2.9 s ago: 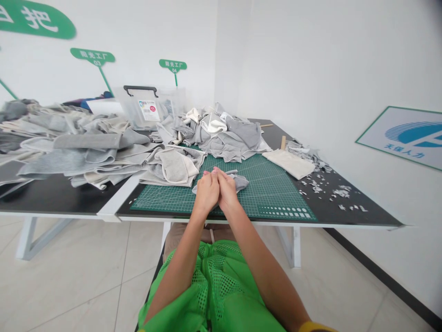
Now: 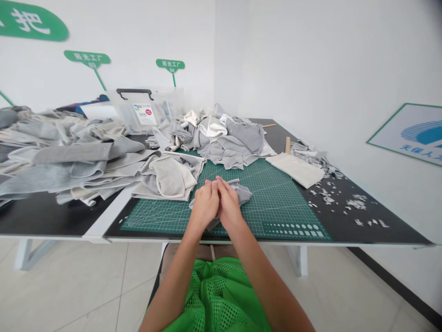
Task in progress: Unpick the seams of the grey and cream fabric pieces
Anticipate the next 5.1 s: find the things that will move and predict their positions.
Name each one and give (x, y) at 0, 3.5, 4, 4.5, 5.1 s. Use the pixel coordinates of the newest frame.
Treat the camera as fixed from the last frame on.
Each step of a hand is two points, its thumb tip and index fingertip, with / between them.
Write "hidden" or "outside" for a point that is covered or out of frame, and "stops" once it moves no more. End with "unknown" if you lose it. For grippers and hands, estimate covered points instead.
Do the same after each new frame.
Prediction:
small grey fabric piece: (236, 196) (161, 169) stops
large grey fabric piece: (247, 136) (243, 131) (305, 76) (305, 122) (280, 152)
right hand: (216, 182)/(216, 177) (237, 121)/(238, 125) (318, 34)/(318, 41) (294, 63)/(293, 76) (279, 130)/(275, 128)

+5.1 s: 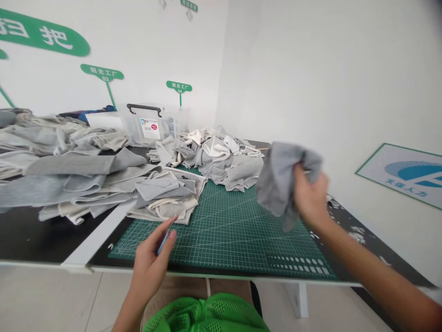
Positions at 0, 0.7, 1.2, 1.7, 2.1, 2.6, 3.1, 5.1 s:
large grey fabric piece: (285, 182) (253, 241) (251, 235) (235, 223) (237, 220) (244, 220) (235, 228) (243, 232)
blue seam ripper: (164, 240) (239, 202) (227, 203) (224, 208) (226, 210) (228, 212) (224, 210) hidden
left hand: (176, 233)/(176, 218) (249, 203)/(249, 194) (236, 204)/(237, 200) (233, 211)/(237, 206) (234, 213)/(237, 209) (235, 219)/(238, 211) (232, 208)/(235, 203) (242, 218)/(245, 211)
right hand: (290, 166)/(284, 162) (266, 228)/(261, 210) (257, 201)/(255, 196) (250, 208)/(247, 204) (250, 208)/(247, 205) (257, 206)/(253, 202) (249, 205)/(245, 204) (237, 217)/(238, 212)

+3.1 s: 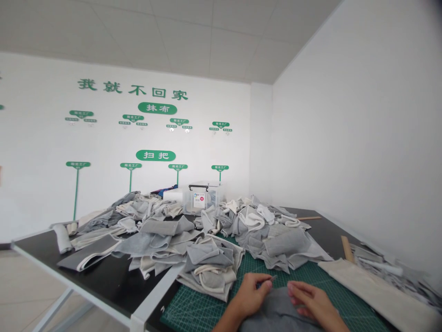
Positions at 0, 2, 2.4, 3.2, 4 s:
large grey fabric piece: (280, 314) (291, 324) (292, 323) outside outside
left hand: (271, 280)/(274, 277) (284, 296)/(288, 289) (283, 296)/(288, 289) (282, 294)/(290, 295) (283, 295)/(289, 293)
right hand: (290, 280)/(288, 282) (280, 297)/(281, 292) unknown

